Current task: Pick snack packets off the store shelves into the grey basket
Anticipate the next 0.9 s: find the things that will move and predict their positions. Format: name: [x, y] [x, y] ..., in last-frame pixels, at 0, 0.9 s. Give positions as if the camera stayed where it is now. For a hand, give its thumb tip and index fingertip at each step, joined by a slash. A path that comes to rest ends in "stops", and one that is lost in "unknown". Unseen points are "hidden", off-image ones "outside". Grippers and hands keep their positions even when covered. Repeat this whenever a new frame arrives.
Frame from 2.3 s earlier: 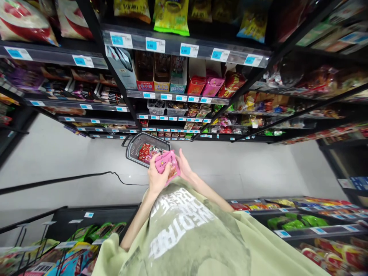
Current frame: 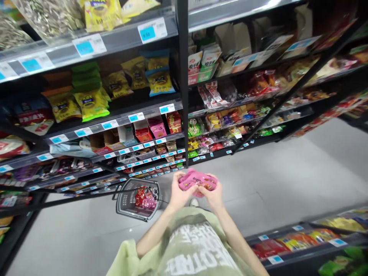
bunch of pink snack packets: [197, 182] [211, 178]
left hand: [196, 184]/[185, 173] [208, 184]/[215, 171]
right hand: [198, 186]/[204, 174] [209, 182]/[211, 175]

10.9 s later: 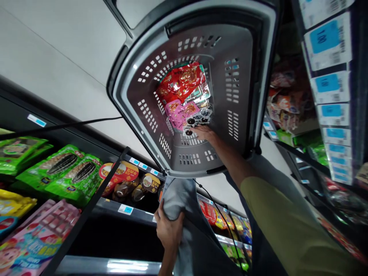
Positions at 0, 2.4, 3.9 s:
small clear packet with dark round snack: hidden [198, 156] [164, 252]
small clear packet with dark round snack: hidden [198, 156] [166, 265]
right hand: [197, 138]/[190, 132] [199, 162]/[192, 154] [165, 271]/[162, 255]

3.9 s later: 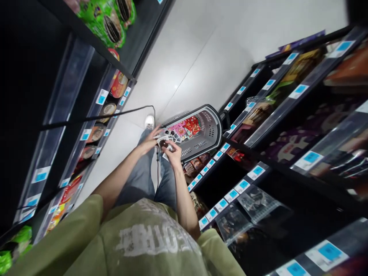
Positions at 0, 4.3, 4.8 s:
small clear packet with dark round snack: [167, 146] outside outside
right hand: [163, 148]/[165, 143] outside outside

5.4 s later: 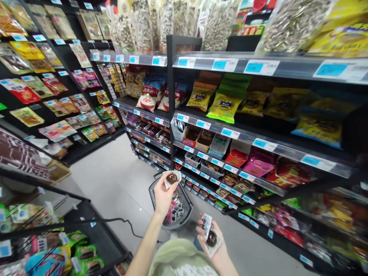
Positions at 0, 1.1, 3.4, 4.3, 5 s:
small clear packet with dark round snack: [172, 179] [168, 179] [197, 216] [199, 212] [196, 191]
small clear packet with dark round snack: [211, 236] [208, 236] [208, 232] [214, 235] [238, 244]
left hand: [177, 182]/[172, 172] [171, 183]/[169, 176] [202, 219]/[204, 215] [201, 215]/[202, 210] [202, 195]/[198, 192]
right hand: [208, 220]/[202, 215] [206, 219]/[199, 215] [205, 216]/[202, 211] [205, 212]/[202, 215] unknown

